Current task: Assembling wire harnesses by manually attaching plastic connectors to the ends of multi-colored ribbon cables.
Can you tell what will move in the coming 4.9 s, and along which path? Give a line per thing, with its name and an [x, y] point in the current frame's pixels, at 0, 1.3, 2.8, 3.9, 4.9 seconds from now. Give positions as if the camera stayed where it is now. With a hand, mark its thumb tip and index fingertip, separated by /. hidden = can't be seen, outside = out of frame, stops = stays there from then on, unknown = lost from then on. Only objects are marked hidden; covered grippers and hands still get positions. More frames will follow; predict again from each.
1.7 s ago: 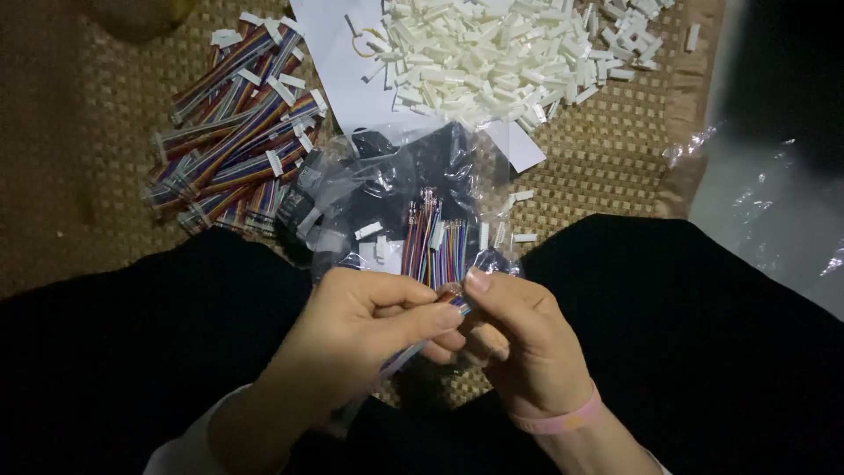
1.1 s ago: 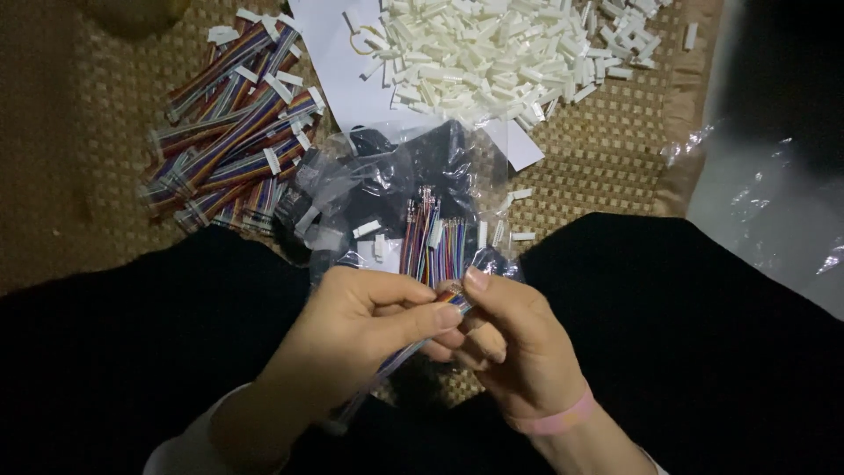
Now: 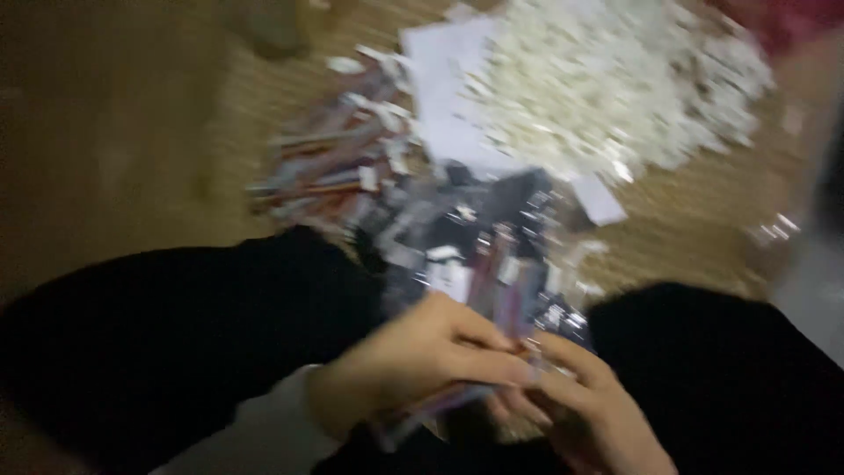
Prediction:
rainbow ribbon cable: [451, 396] [427, 393] [421, 391] [431, 384] [465, 357]
white plastic connector: hidden [528, 377] [524, 376] [526, 376] [524, 352]
handful of white connectors: hidden [567, 382] [568, 384] [579, 399] [572, 376]
left hand: [514, 375]/[513, 391] [499, 402]/[492, 415] [501, 402]/[487, 410] [504, 401]/[492, 419] [497, 372]/[478, 384]
right hand: [534, 376]/[513, 361] [545, 397]/[522, 379] [539, 398]/[522, 381] [532, 396]/[520, 388] [530, 368]/[522, 359]

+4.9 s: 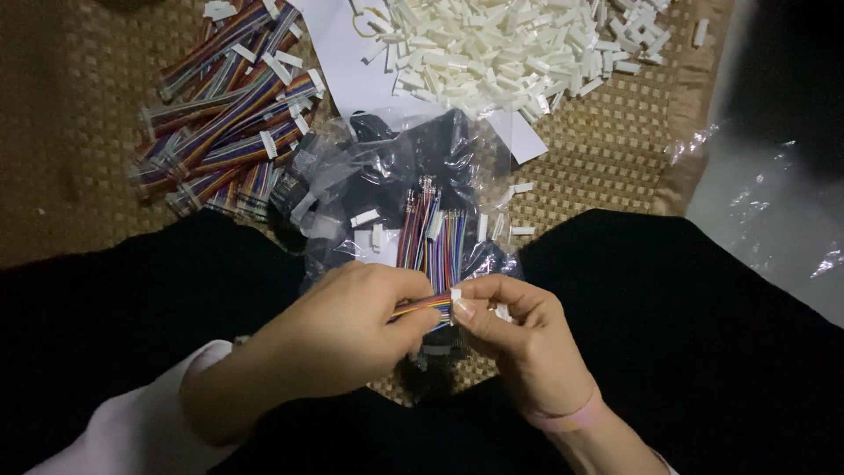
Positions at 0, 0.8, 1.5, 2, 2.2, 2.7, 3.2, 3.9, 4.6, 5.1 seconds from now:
rainbow ribbon cable: [393, 314] [306, 223] [230, 144] stops
rainbow ribbon cable: hidden hidden [429, 280] [443, 288] [454, 251] [420, 240] [409, 324] [401, 310] [393, 323] [398, 314]
white plastic connector: [456, 298] [378, 208] [304, 123] stops
white plastic connector: hidden hidden hidden hidden hidden hidden hidden [498, 289] [479, 284] [467, 282]
handful of white connectors: [504, 313] hidden hidden hidden hidden hidden hidden [519, 311] [508, 294] [502, 283]
left hand: [425, 323]/[408, 338] [254, 125]/[242, 59] [405, 280]/[403, 289] [426, 301]/[421, 324] [456, 330]/[483, 331] [440, 266]/[457, 281] [454, 277]/[464, 291] [443, 277]/[454, 289] [446, 300]/[456, 314] [448, 318]/[450, 336]
right hand: [463, 313]/[455, 305] [442, 334]/[458, 347] [439, 351]/[451, 375] [455, 353]/[444, 385] [455, 343]/[445, 369] [449, 339]/[437, 351] [500, 267]/[463, 264] [512, 259]/[458, 219] [461, 287]/[439, 288] [472, 300]/[458, 286]

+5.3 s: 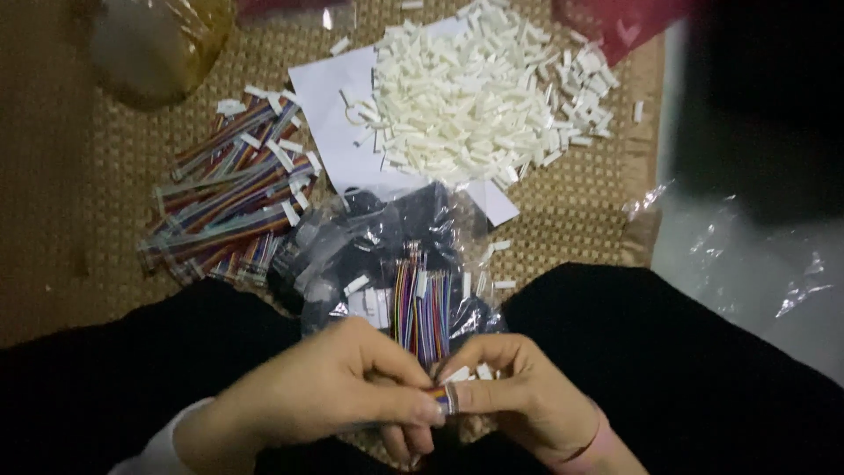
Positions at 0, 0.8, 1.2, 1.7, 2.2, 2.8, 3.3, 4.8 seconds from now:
rainbow ribbon cable: [363, 422] [355, 422] [355, 419] [352, 415] [352, 413] [382, 395] [396, 403] [400, 389]
handful of white connectors: [485, 373] [509, 399] [511, 402] [501, 379] [503, 379] [500, 377] [496, 385] [503, 372]
left hand: [429, 414]/[431, 434] [419, 415]/[423, 430] [424, 409]/[421, 426] [425, 406]/[419, 421] [425, 404]/[419, 418] [432, 396]/[417, 414] [419, 399]/[405, 428] [419, 382]/[413, 391]
right hand: [455, 397]/[449, 384] [473, 396]/[447, 392] [470, 393]/[445, 389] [461, 389]/[448, 382] [465, 398]/[452, 382] [459, 384]/[449, 381] [446, 396]/[439, 389] [462, 380]/[453, 371]

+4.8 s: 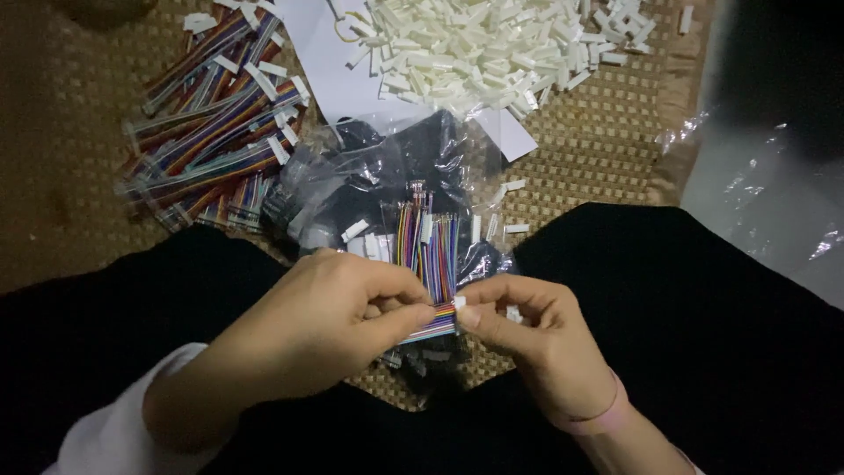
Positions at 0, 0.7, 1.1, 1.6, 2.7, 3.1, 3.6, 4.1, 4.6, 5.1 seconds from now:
rainbow ribbon cable: [402, 330] [239, 140] [212, 174] stops
rainbow ribbon cable: hidden hidden [437, 286] [436, 281] [411, 261] [401, 278] [409, 364] [402, 362] [404, 316] [404, 330]
white plastic connector: [459, 306] [347, 209] [280, 151] stops
handful of white connectors: [513, 314] hidden hidden hidden [497, 362] [490, 378] [497, 355] [503, 332] [510, 310] [510, 299]
left hand: [424, 321]/[417, 331] [267, 139]/[271, 95] [401, 306]/[366, 331] [439, 329]/[441, 332] [409, 244]/[436, 253] [364, 176]/[402, 201] [461, 323]/[461, 336] [452, 323]/[463, 334] [449, 278]/[462, 283] [462, 299]/[475, 303]
right hand: [469, 322]/[459, 313] [451, 338]/[445, 349] [438, 343]/[434, 340] [459, 378]/[429, 388] [449, 366]/[439, 378] [441, 383]/[425, 392] [483, 292]/[466, 291] [489, 286]/[472, 296] [494, 295]/[471, 235] [486, 304]/[468, 215]

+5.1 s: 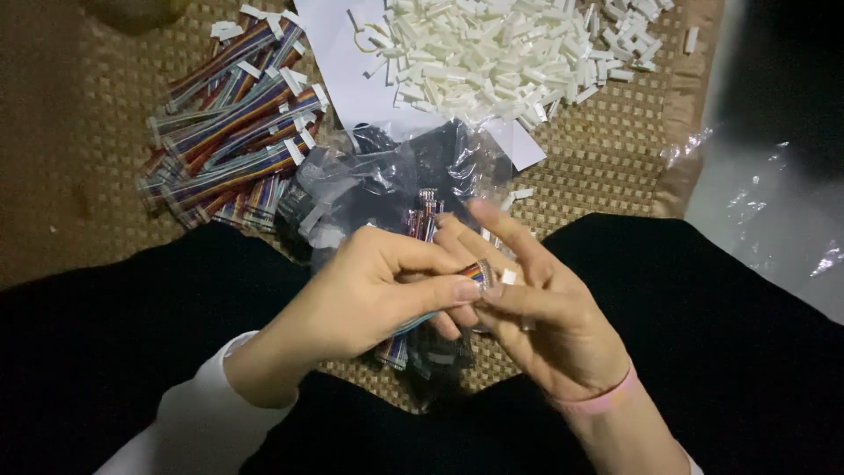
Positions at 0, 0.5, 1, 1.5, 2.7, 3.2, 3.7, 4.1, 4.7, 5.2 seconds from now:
rainbow ribbon cable: [411, 322] [417, 330] [405, 327] [402, 349] [380, 330] [382, 311] [381, 312] [402, 293] stops
white plastic connector: [487, 288] [490, 292] [494, 297] [465, 287] [483, 295] [471, 294] [466, 296] [476, 275] [473, 276] [484, 264]
handful of white connectors: [514, 293] [509, 292] [504, 290] [500, 289] [525, 296] [518, 303] [508, 308] [513, 310] [520, 315] [526, 318]
left hand: [468, 292]/[480, 297] [468, 304]/[483, 306] [463, 289]/[478, 288] [473, 342]/[486, 354] [455, 315]/[450, 329] [452, 310]/[441, 333] [448, 312]/[417, 349] [442, 303]/[421, 319] [440, 297]/[431, 301] [470, 309]/[457, 275]
right hand: [491, 297]/[474, 212] [495, 271]/[483, 242] [478, 306]/[448, 281] [480, 298]/[454, 279] [495, 307]/[481, 299] [478, 314]/[471, 303] [472, 315]/[463, 304] [482, 288]/[473, 276] [478, 290]/[467, 276] [495, 273]/[476, 277]

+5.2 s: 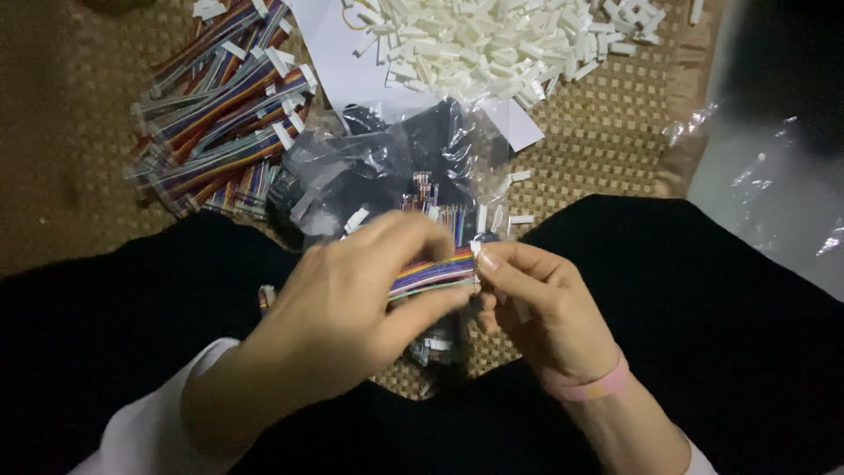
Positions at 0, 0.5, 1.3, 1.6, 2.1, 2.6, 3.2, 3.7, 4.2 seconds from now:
rainbow ribbon cable: [393, 284] [388, 279] [385, 281] [385, 279] [380, 279] [382, 286] [382, 283] [382, 277] [377, 290]
white plastic connector: [476, 255] [477, 257] [473, 257] [475, 256] [471, 258] [466, 257] [468, 257] [469, 260] [454, 260]
left hand: [461, 299]/[447, 265] [432, 293]/[430, 282] [440, 295]/[436, 290] [432, 295]/[429, 287] [433, 290]/[426, 276] [438, 302]/[434, 286] [438, 296]/[432, 284] [437, 292]/[429, 281] [445, 282]/[439, 287]
right hand: [488, 263]/[469, 268] [486, 264]/[465, 267] [484, 262]/[465, 267] [487, 263]/[466, 267] [480, 267]/[462, 269] [480, 270]/[466, 277] [481, 264]/[465, 278] [482, 270]/[460, 274] [468, 270]/[448, 276]

